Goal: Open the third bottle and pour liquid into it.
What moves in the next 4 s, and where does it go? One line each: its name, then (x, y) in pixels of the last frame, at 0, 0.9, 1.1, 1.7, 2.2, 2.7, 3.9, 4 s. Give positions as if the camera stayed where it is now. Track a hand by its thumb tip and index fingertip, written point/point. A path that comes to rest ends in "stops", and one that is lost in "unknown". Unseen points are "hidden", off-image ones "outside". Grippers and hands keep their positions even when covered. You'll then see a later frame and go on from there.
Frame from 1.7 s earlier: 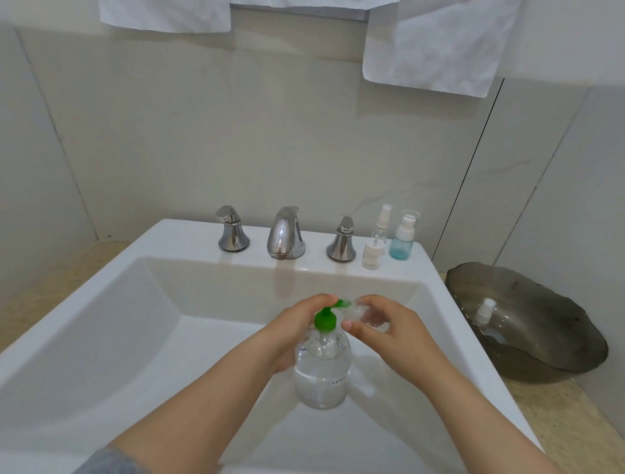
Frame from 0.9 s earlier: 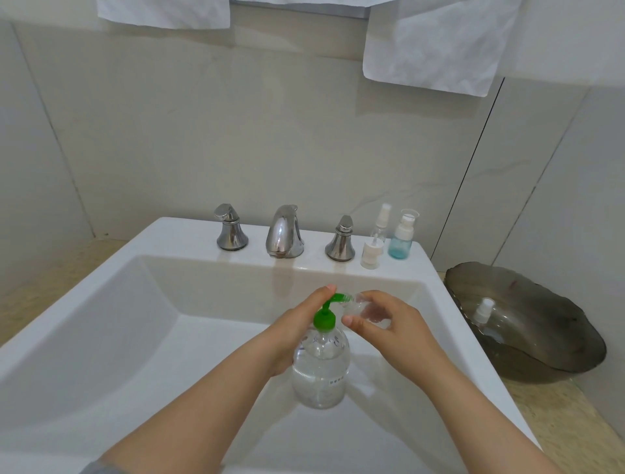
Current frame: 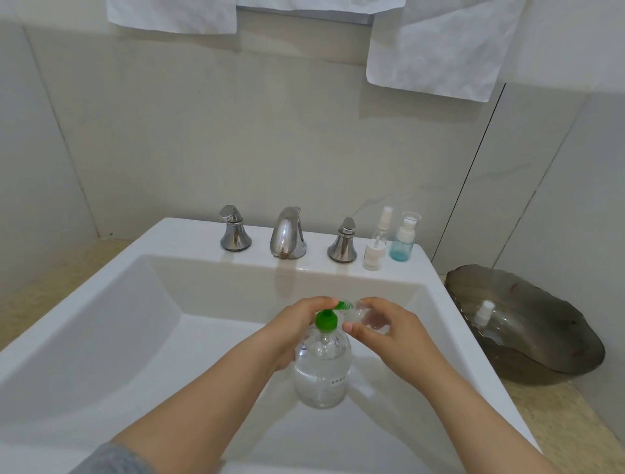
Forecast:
left hand: (337, 303)/(342, 313) (342, 289)/(338, 316) (340, 292)/(336, 316) (342, 297)/(340, 310) (342, 284)/(341, 307) (345, 300)/(344, 317) (342, 294)/(342, 311) (342, 295)/(342, 310)

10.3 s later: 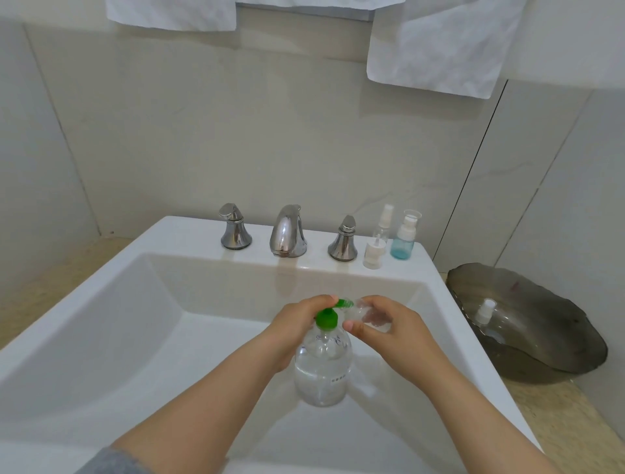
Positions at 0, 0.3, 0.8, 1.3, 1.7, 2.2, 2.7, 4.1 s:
left hand: (340, 297)/(340, 306) (337, 278)/(336, 301) (344, 293)/(337, 308) (344, 300)/(344, 308) (341, 279)/(339, 307) (340, 285)/(338, 309) (344, 293)/(338, 309) (340, 294)/(338, 307)

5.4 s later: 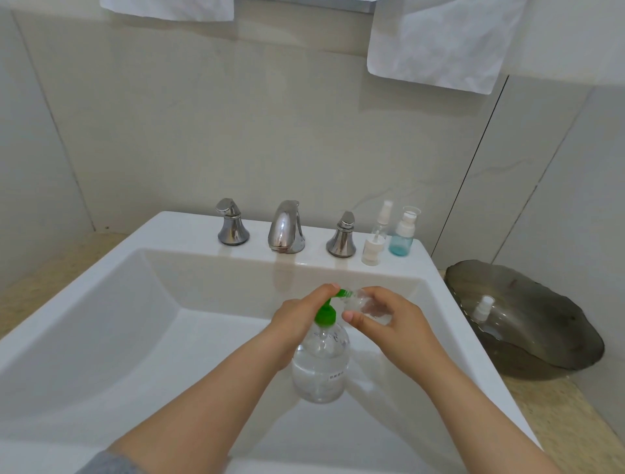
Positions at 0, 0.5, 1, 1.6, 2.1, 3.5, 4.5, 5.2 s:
left hand: (340, 285)/(334, 303) (342, 295)/(337, 303) (338, 282)/(334, 300) (342, 285)/(333, 307) (342, 294)/(334, 311) (342, 299)/(342, 313) (344, 287)/(339, 303) (345, 296)/(342, 306)

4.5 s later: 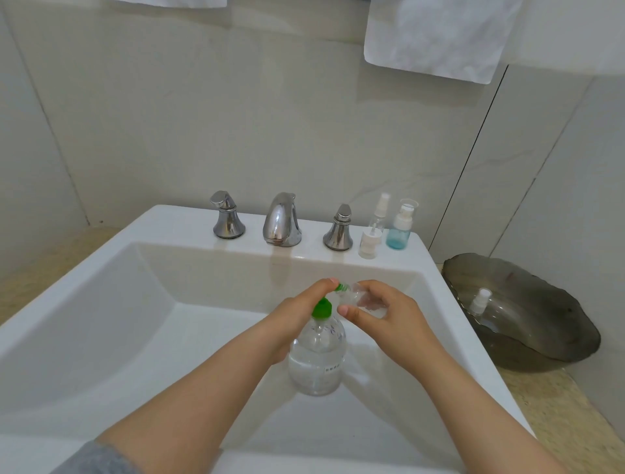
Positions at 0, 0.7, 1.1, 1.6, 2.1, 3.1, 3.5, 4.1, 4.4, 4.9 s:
left hand: (341, 279)/(335, 297) (341, 289)/(339, 299) (334, 267)/(335, 290) (339, 281)/(336, 298) (338, 285)/(337, 298) (336, 281)/(336, 293) (334, 286)/(336, 298) (334, 273)/(336, 295) (340, 278)/(333, 297) (329, 293)/(336, 305)

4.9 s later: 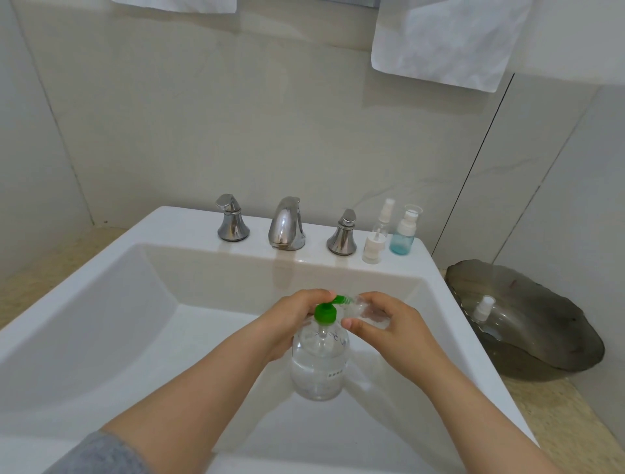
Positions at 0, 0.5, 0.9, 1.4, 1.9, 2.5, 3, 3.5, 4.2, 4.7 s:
left hand: (332, 298)/(339, 310) (338, 285)/(342, 299) (344, 286)/(342, 300) (341, 296)/(340, 304) (344, 279)/(339, 297) (340, 285)/(335, 301) (340, 290)/(335, 301) (341, 273)/(335, 300) (347, 291)/(342, 313) (342, 296)/(339, 318)

